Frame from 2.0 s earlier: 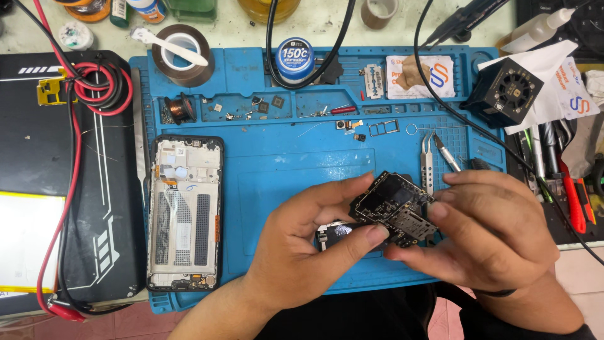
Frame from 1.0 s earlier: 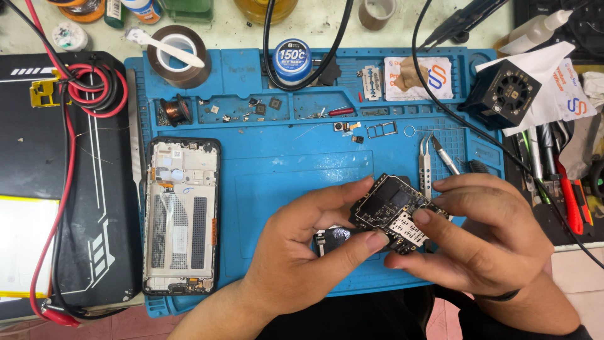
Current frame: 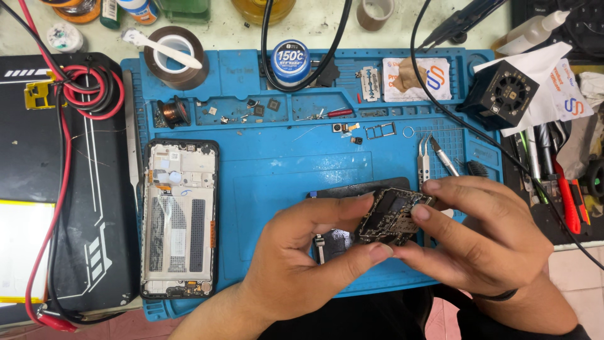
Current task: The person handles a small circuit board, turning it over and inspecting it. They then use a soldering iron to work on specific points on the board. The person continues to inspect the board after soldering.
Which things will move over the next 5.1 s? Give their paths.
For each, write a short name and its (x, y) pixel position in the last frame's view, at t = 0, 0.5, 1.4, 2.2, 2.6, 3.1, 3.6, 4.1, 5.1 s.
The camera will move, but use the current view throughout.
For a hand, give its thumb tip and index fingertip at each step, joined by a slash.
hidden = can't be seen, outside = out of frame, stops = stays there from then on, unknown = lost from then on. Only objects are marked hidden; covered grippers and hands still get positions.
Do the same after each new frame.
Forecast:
left hand: (378, 259)/(368, 206) (384, 266)/(369, 190) (387, 265)/(378, 219) (379, 256)/(376, 201) (382, 257)/(378, 201) (380, 258)/(372, 194) (378, 253)/(371, 192) (377, 253)/(371, 187) (380, 253)/(370, 182)
right hand: (391, 246)/(422, 208) (395, 253)/(425, 202) (415, 274)/(444, 199) (400, 260)/(466, 212) (402, 257)/(463, 210) (400, 254)/(459, 205) (396, 255)/(463, 212) (395, 253)/(460, 209) (395, 249)/(452, 199)

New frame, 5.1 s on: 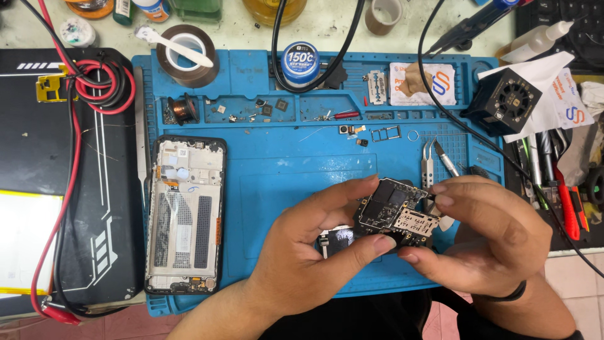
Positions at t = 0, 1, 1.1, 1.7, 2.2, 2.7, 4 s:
small phone circuit board: (396, 212) (397, 211) (396, 211) (397, 207) (394, 208) (397, 212) (405, 190)
left hand: (386, 250)/(377, 181) (387, 252)/(378, 181) (386, 251)/(376, 180) (381, 243)/(373, 178) (370, 222)/(370, 183) (371, 226)/(373, 193) (373, 222)/(361, 171)
right hand: (400, 247)/(457, 198) (400, 249)/(447, 198) (400, 247)/(448, 199) (397, 262)/(437, 209) (389, 258)/(414, 234) (388, 255)/(419, 238) (445, 203)/(436, 184)

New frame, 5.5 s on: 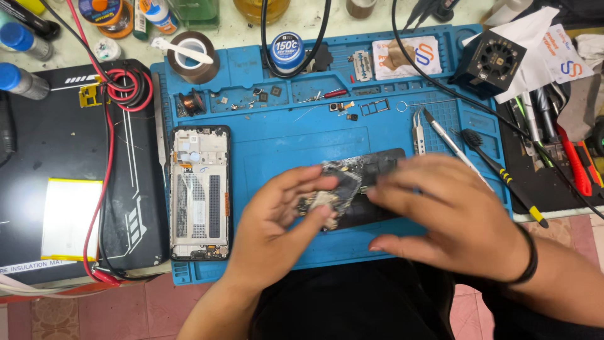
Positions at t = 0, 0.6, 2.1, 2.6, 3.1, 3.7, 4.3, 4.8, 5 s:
small phone circuit board: (324, 195) (290, 213) (362, 190) (367, 195) (356, 188) (356, 176) stops
black PCB holder clamp: (363, 191) (370, 201) (501, 79) stops
soldering iron with green grip: hidden hidden hidden hidden hidden (477, 190) (470, 199) (469, 212) (464, 211)
left hand: (325, 212)/(320, 169) (286, 230)/(246, 184) (344, 219)/(337, 184) (352, 223)/(346, 191) (341, 215)/(323, 171) (336, 204)/(310, 151) (344, 205)/(305, 149) (359, 210)/(305, 150) (366, 210)/(308, 154)
right hand: (374, 248)/(375, 194) (404, 245)/(378, 160) outside unknown

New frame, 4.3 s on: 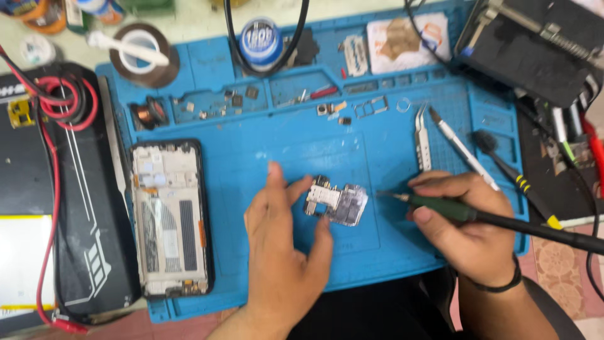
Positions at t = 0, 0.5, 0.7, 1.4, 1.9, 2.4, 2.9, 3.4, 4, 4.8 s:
soldering iron with green grip: (481, 216) (479, 234) (474, 232) (470, 238) (466, 233) (464, 232) (464, 233) (462, 230) (461, 231) (467, 230)
left hand: (329, 223)/(275, 164) (347, 227)/(274, 167) (355, 226)/(279, 171) (355, 228)/(296, 170) (354, 228)/(301, 169) (354, 227)/(304, 168) (354, 227)/(309, 170) stops
right hand: (416, 210)/(427, 194) (402, 216)/(417, 202) (399, 214)/(415, 202) (394, 219)/(411, 206) (394, 219)/(409, 203) (391, 218)/(407, 201) (391, 219)/(407, 202) (391, 216)/(407, 200) (389, 217)/(404, 202) (396, 213)/(413, 200)

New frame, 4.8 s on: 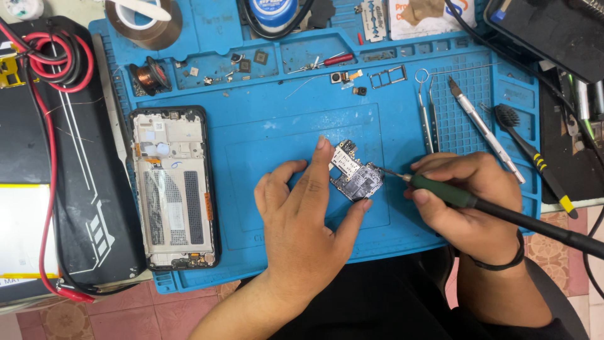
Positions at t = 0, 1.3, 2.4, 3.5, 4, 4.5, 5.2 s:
small phone circuit board: (355, 173) (352, 172) (355, 184) stops
soldering iron with green grip: (491, 209) (482, 210) (497, 212) (485, 210) (479, 215) stops
left hand: (365, 202)/(323, 142) (364, 201)/(319, 143) (371, 207)/(327, 147) (368, 205)/(331, 150) (372, 206)/(333, 151) unknown
right hand: (413, 190)/(433, 176) (404, 194)/(422, 178) (426, 194)/(445, 187) (409, 192)/(430, 182) (406, 193)/(426, 183) stops

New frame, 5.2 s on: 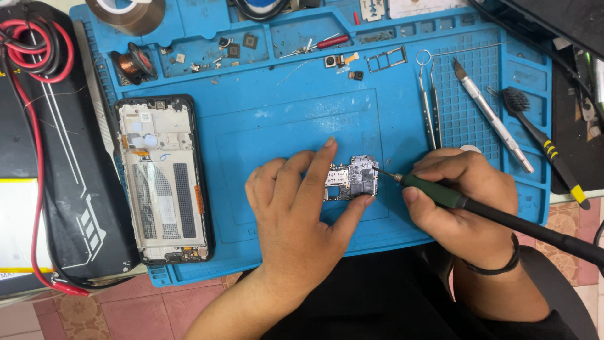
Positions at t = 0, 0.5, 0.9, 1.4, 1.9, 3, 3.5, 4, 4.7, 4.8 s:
soldering iron with green grip: (482, 210) (481, 209) (483, 210) (483, 210) (484, 209) (485, 213) (484, 212) (486, 215) (494, 224) (490, 232)
right hand: (407, 189)/(426, 176) (406, 190)/(425, 177) (406, 191)/(426, 179) (408, 192)/(428, 179) (409, 192)/(428, 180) (410, 196)/(424, 183) (409, 195)/(425, 183) (409, 198)/(425, 186) (424, 200)/(445, 189) (418, 205)/(440, 194)

